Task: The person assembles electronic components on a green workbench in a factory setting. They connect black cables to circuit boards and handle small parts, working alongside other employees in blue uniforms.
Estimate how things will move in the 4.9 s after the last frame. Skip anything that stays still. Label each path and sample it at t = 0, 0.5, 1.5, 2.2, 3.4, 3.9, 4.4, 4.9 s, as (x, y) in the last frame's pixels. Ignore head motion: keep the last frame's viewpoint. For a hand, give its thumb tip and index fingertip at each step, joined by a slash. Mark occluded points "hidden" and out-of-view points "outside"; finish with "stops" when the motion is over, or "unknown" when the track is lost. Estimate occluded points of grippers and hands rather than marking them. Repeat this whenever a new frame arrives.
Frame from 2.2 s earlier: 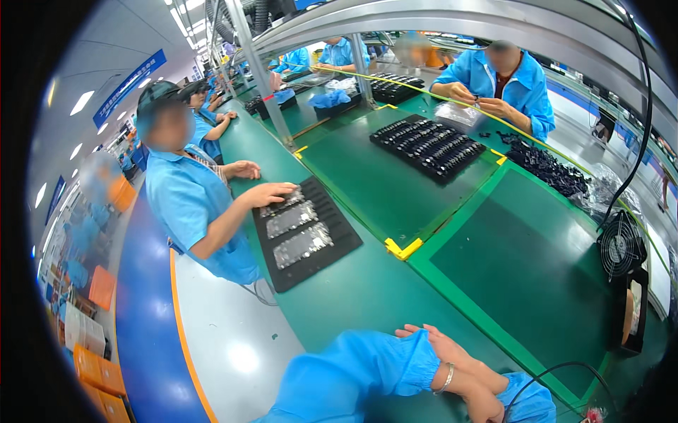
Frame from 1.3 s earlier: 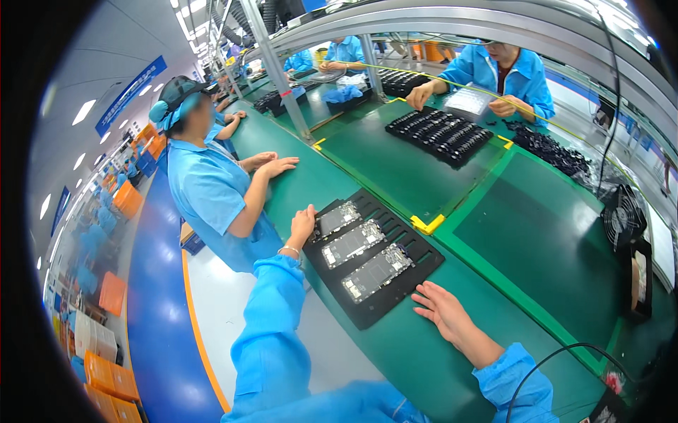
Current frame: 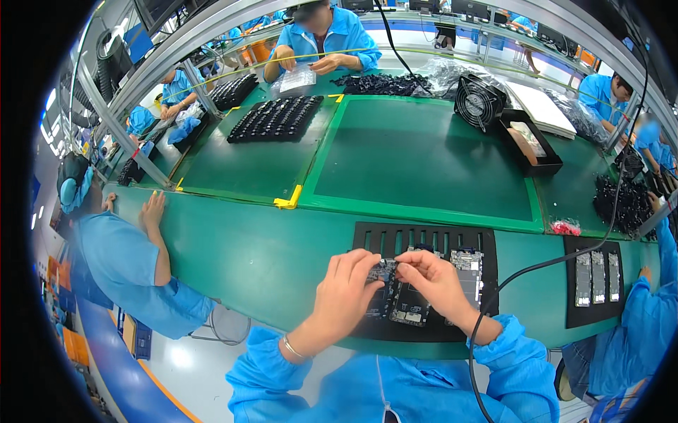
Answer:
phone chassis with circuit board: (377, 286) (389, 302) (368, 295) (391, 287) stops
phone chassis with circuit board: (413, 291) (413, 291) (413, 291) (430, 301) (431, 286) stops
phone chassis with circuit board: (466, 281) (466, 281) (466, 281) (466, 281) (466, 281) (472, 294) (473, 311) (473, 315)
left hand: (379, 285)/(377, 258) (385, 303)/(390, 285) (393, 270)/(391, 236) (420, 303)/(427, 281) (450, 274)/(450, 241) (464, 293)/(480, 269) (462, 313)/(476, 304) (457, 316)/(472, 309)
right hand: (403, 268)/(397, 259) (405, 295)/(408, 285) (453, 279)/(454, 270) (446, 293)/(447, 283) (494, 265)/(493, 259) (492, 278)/(488, 271) (488, 309)/(495, 300) (485, 313)/(492, 307)

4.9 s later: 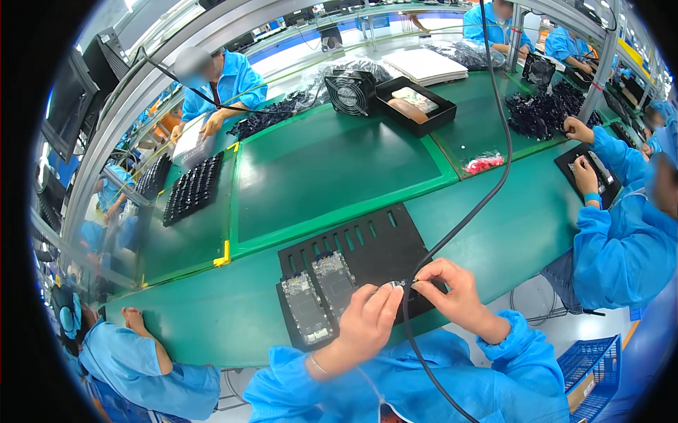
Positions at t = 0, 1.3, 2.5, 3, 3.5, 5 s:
phone chassis with circuit board: (338, 288) (338, 288) (338, 309) (339, 310) (345, 300) (345, 300)
phone chassis with circuit board: (403, 293) (397, 292) (384, 264) stops
left hand: (391, 299)/(394, 290) (385, 298)/(386, 289) (340, 310)/(330, 271) (339, 311)/(328, 272) (333, 285)/(317, 244) (307, 301)/(298, 271)
right hand: (415, 286)/(419, 278) (409, 281)/(407, 274) (343, 270)/(344, 271) (339, 276)/(341, 275) (374, 245)/(374, 246) (347, 261)/(345, 260)

